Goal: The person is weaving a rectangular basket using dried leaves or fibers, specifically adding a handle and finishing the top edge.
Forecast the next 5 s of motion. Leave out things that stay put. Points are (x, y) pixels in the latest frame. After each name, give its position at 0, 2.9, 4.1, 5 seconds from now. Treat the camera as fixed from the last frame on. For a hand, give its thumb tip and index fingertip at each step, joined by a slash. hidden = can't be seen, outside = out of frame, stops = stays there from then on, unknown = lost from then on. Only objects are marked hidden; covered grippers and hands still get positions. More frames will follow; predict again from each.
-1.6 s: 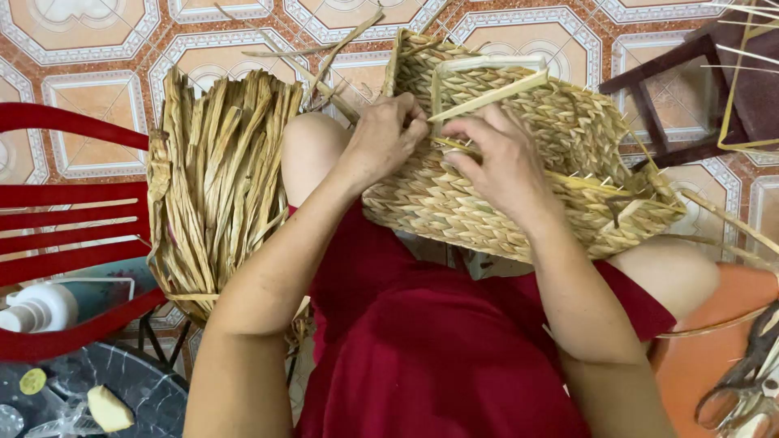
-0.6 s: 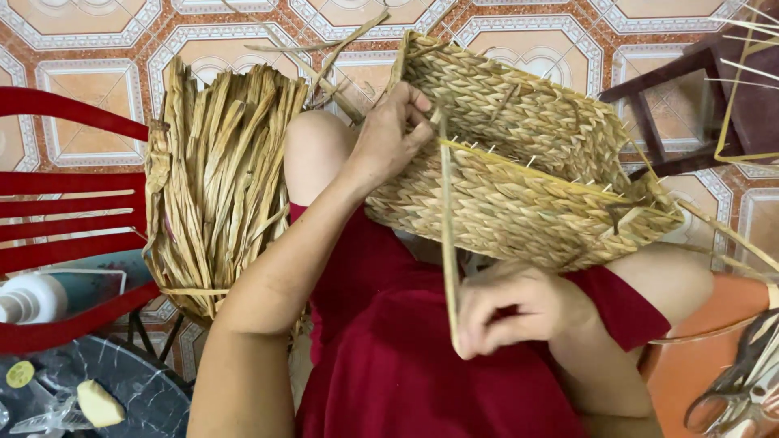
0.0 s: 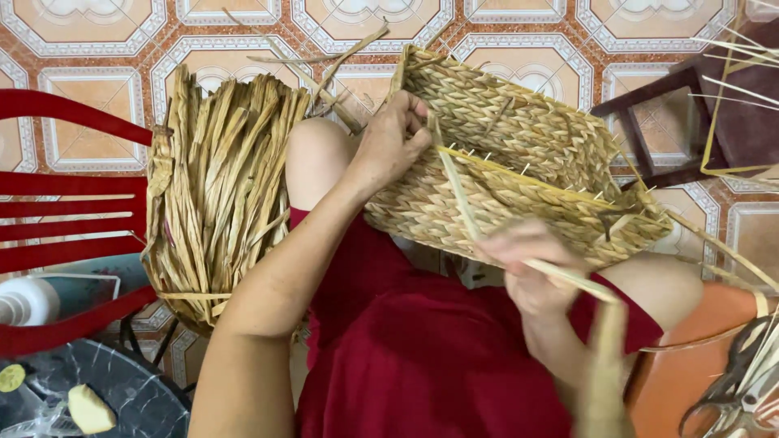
long dried fiber strip: (469, 219) (509, 84) (464, 98) (437, 86)
left hand: (424, 133)/(419, 114) (433, 151)/(426, 145) (432, 154)/(427, 141) (430, 135)/(421, 139)

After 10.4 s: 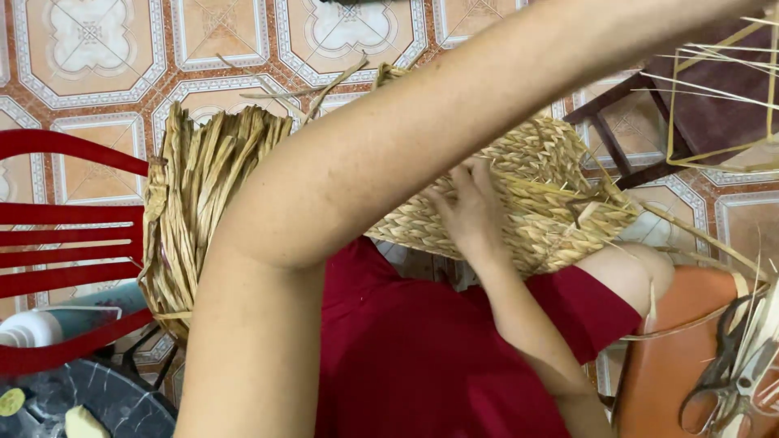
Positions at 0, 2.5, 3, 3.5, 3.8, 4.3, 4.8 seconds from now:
rectangular woven basket: (499, 183) (484, 158) (479, 161) (486, 161) stops
long dried fiber strip: hidden (540, 61) (476, 55) (478, 54) (478, 56) (470, 68) (445, 90)

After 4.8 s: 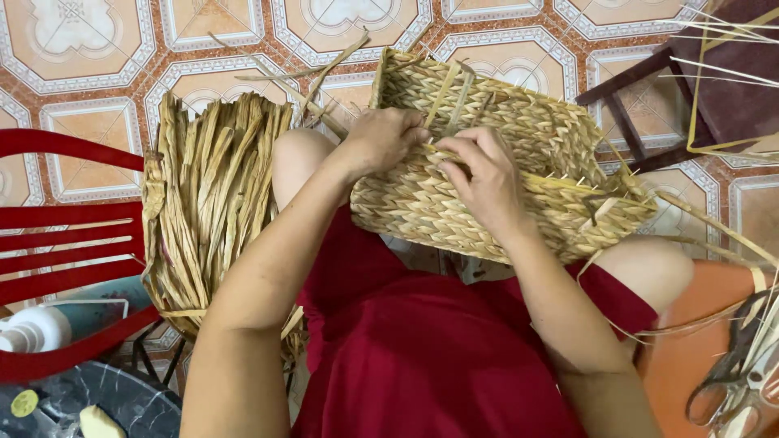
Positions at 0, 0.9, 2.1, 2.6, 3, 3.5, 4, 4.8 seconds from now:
long dried fiber strip: (448, 88) (427, 165) (496, 273) (501, 251) (471, 47) (484, 54) (443, 53) (457, 67)
left hand: (427, 133)/(416, 136) (421, 131)/(413, 134) (417, 150)/(420, 138) (418, 154)/(424, 148) (424, 140)/(419, 139) (424, 132)/(415, 138) (420, 129)/(416, 132) (421, 157)/(412, 131)
right hand: (441, 165)/(443, 147) (450, 196)/(435, 172) (455, 265)/(446, 234) (430, 217)/(410, 197) outside outside/(508, 4) (514, 3)/(500, 24) (496, 8)/(486, 23)

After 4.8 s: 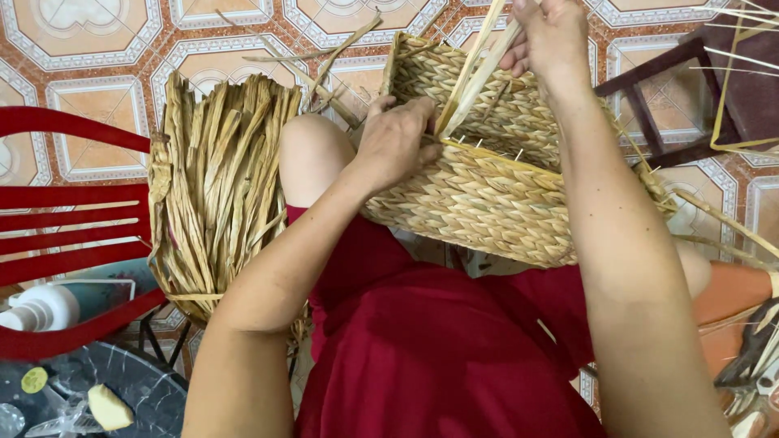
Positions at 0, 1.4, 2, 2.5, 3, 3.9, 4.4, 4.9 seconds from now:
long dried fiber strip: (477, 58) (433, 228) (616, 273) (528, 53) (538, 66) (497, 62) (466, 107) (500, 269)
left hand: (435, 152)/(428, 124) (437, 132)/(426, 135) (433, 143)/(437, 137) (451, 142)/(440, 139) (448, 153)/(445, 138) (447, 144)/(437, 132) (448, 130)/(436, 137) (446, 134)/(430, 135)
right hand: outside/(509, 12) (460, 198)/(442, 177) (616, 241)/(597, 226) unknown

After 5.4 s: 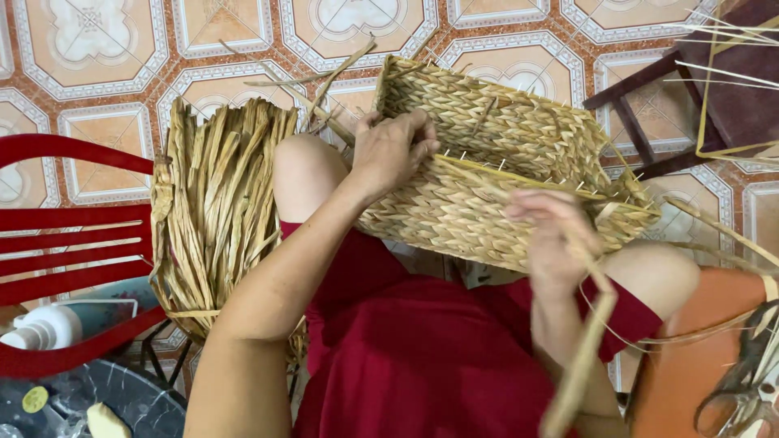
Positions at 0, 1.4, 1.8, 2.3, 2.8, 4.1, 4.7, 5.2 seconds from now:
long dried fiber strip: (578, 249) (522, 75) (506, 80) (499, 84) (464, 115) (501, 281) (523, 85) (524, 80)
left hand: (436, 143)/(426, 139) (456, 152)/(443, 153) (455, 166)/(447, 150) (449, 170)/(441, 155) (442, 147)/(433, 146) (435, 170)/(442, 157) (451, 165)/(449, 156) (452, 151)/(445, 151)
right hand: (539, 208)/(524, 200) outside (519, 44)/(504, 71) (490, 65)/(483, 93) (492, 122)/(504, 127) (502, 277)/(499, 262) outside/(587, 19) unknown

